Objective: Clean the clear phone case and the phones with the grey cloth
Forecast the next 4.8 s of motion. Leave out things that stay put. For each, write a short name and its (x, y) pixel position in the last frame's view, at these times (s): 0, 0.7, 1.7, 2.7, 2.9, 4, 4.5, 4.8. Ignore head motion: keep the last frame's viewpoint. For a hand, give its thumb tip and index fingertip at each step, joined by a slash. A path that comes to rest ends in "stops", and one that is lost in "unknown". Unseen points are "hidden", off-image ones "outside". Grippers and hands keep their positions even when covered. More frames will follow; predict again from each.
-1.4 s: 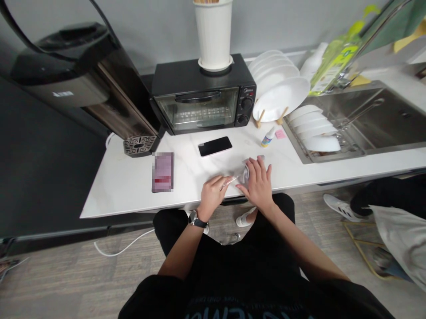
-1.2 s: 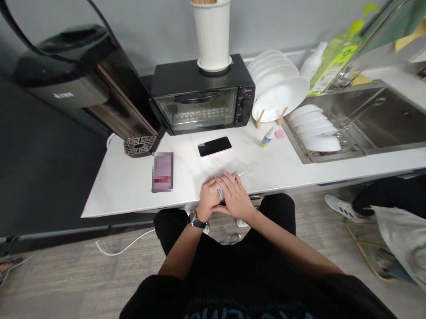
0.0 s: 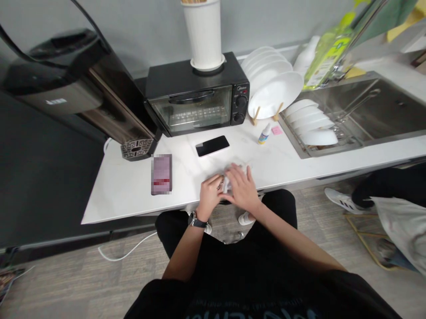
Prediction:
clear phone case: (232, 177) (232, 178) (232, 175) (231, 166) (230, 163) (231, 165) (228, 159) (227, 160)
grey cloth: (228, 183) (236, 180) (231, 180) (222, 177) (236, 160) (223, 175) (223, 168) (220, 169)
left hand: (226, 181)/(229, 183) (227, 181)/(231, 181) (225, 180)/(227, 184) (218, 171)/(223, 174) stops
right hand: (221, 191)/(226, 171) (228, 189)/(232, 169) (225, 191)/(228, 170) (222, 190)/(224, 163) (222, 185)/(229, 156) (220, 190)/(224, 162) (218, 184)/(223, 158) (218, 184)/(221, 157)

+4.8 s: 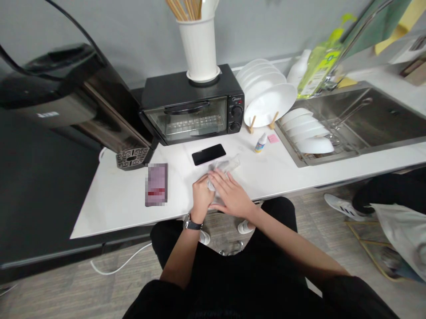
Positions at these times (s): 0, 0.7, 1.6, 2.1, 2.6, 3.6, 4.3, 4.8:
clear phone case: (224, 169) (227, 177) stops
grey cloth: (217, 179) (231, 173) (223, 180) (217, 191) (219, 188) (231, 171) (239, 171) (240, 171)
right hand: (215, 195)/(217, 167) (224, 197)/(227, 170) (215, 199)/(222, 174) (217, 202)/(219, 175) (220, 195)/(222, 171) (222, 193)/(227, 169) (226, 190)/(229, 169) (227, 191)/(229, 173)

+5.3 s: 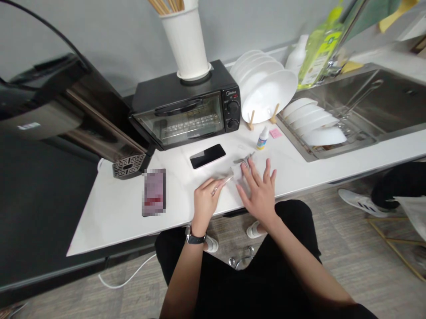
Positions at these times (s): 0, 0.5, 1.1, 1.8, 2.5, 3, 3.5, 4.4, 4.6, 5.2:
clear phone case: (227, 178) (228, 184) (226, 185) (225, 184) (219, 176) (222, 168) (221, 172) (222, 169) stops
grey cloth: (242, 169) (237, 184) (236, 184) (234, 191) (225, 155) (220, 150) (220, 153) (223, 151) (220, 154) (218, 152)
left hand: (220, 185)/(224, 189) (216, 189)/(223, 191) (218, 186)/(220, 188) (226, 184)/(227, 180) (229, 168)/(223, 167) (226, 162)/(220, 162) (228, 164)/(222, 165) (230, 164)/(221, 162) (230, 164)/(223, 159) (229, 163)/(221, 163)
right hand: (230, 195)/(231, 174) (228, 195)/(229, 172) (246, 186)/(229, 176) (231, 209)/(222, 174) (227, 152)/(220, 148) (217, 148)/(218, 148) (217, 150)/(221, 151) (216, 149)/(222, 150) (217, 148)/(219, 150) (218, 148)/(217, 149)

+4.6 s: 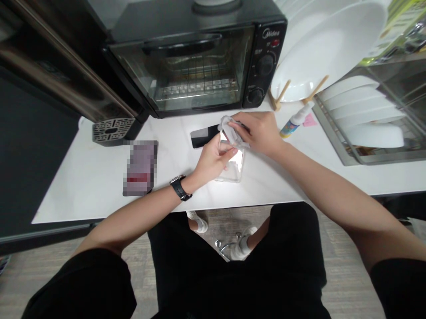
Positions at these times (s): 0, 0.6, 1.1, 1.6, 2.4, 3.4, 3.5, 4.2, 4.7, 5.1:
clear phone case: (230, 155) (231, 151) (230, 151) (229, 153) (227, 146) (224, 146) (227, 153) (216, 141) (221, 141) (225, 144)
grey cloth: (232, 132) (230, 129) (231, 130) (226, 128) (230, 123) (235, 121) (236, 123) (215, 145) (221, 131) (224, 126)
left hand: (244, 148)/(234, 141) (242, 146)/(230, 145) (241, 145)/(230, 146) (240, 146)/(232, 145) (221, 124)/(245, 144) (225, 129)/(242, 143) (232, 134)/(236, 145) (202, 123)/(217, 116) (207, 124)/(219, 115) (208, 126)/(224, 119)
right hand: (230, 123)/(231, 127) (231, 122)/(228, 125) (233, 124)/(225, 124) (233, 123)/(226, 125) (234, 116)/(234, 122) (240, 109)/(245, 128) (242, 111)/(237, 125) (215, 157)/(202, 128) (213, 161)/(214, 112) (211, 164)/(215, 111)

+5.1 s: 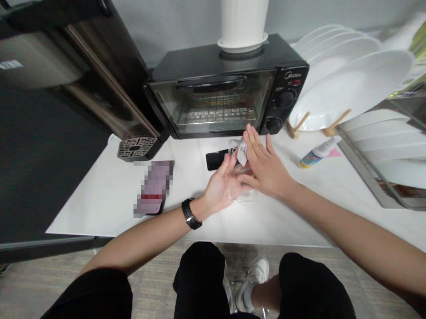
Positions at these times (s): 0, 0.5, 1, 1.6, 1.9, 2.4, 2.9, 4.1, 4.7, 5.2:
clear phone case: (240, 170) (226, 161) (229, 161) (226, 157) (240, 173) (217, 148) (231, 169) (230, 172) (228, 179) (234, 181)
grey cloth: (243, 154) (230, 170) (231, 169) (229, 177) (240, 154) (227, 174) (240, 163) (242, 172) (238, 181) (243, 168)
left hand: (225, 152)/(241, 146) (217, 148)/(229, 136) (215, 146)/(230, 133) (214, 144)/(226, 131) (226, 149)/(241, 142) (208, 142)/(220, 128) (216, 148)/(229, 135) (214, 151)/(227, 138) (218, 159)/(233, 148) (221, 158)/(236, 149)
right hand: (226, 191)/(235, 140) (222, 219)/(216, 161) (222, 204)/(224, 148) (224, 214)/(218, 156) (227, 193)/(235, 138) (224, 211)/(216, 156) (224, 207)/(221, 148) (225, 221)/(211, 164) (227, 213)/(216, 158) (227, 212)/(218, 156)

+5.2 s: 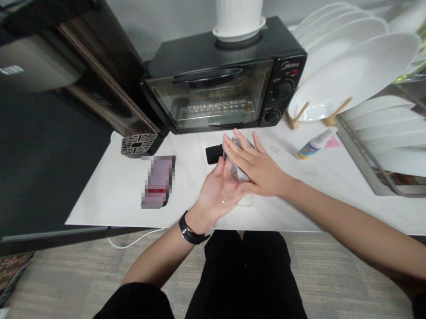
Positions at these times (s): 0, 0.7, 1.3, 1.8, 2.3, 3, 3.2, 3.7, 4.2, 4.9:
clear phone case: (233, 175) (217, 159) (209, 158) (223, 186) (221, 180) (225, 185) (203, 166) (226, 183) (230, 185) (230, 185)
grey cloth: (240, 162) (227, 185) (222, 183) (230, 183) (233, 180) (232, 176) (220, 180) (258, 145) (258, 144) (266, 134)
lilac phone with black screen: (217, 153) (217, 153) (217, 153) (217, 153) (217, 153) (217, 153) (217, 153) (217, 153) (229, 151) (220, 177)
left hand: (220, 153)/(234, 144) (212, 151)/(224, 140) (202, 152)/(213, 137) (213, 166)/(228, 155) (208, 161)/(221, 148) (206, 162)/(217, 149) (190, 155)/(200, 140) (242, 200)/(248, 181) (228, 163)/(230, 148) (217, 175)/(216, 174)
right hand: (226, 203)/(216, 152) (227, 215)/(209, 164) (224, 222)/(205, 171) (220, 222)/(205, 169) (218, 218)/(209, 163) (217, 214)/(210, 162) (219, 212)/(199, 184) (269, 133)/(247, 122) (268, 121)/(247, 127) (260, 130)/(244, 132)

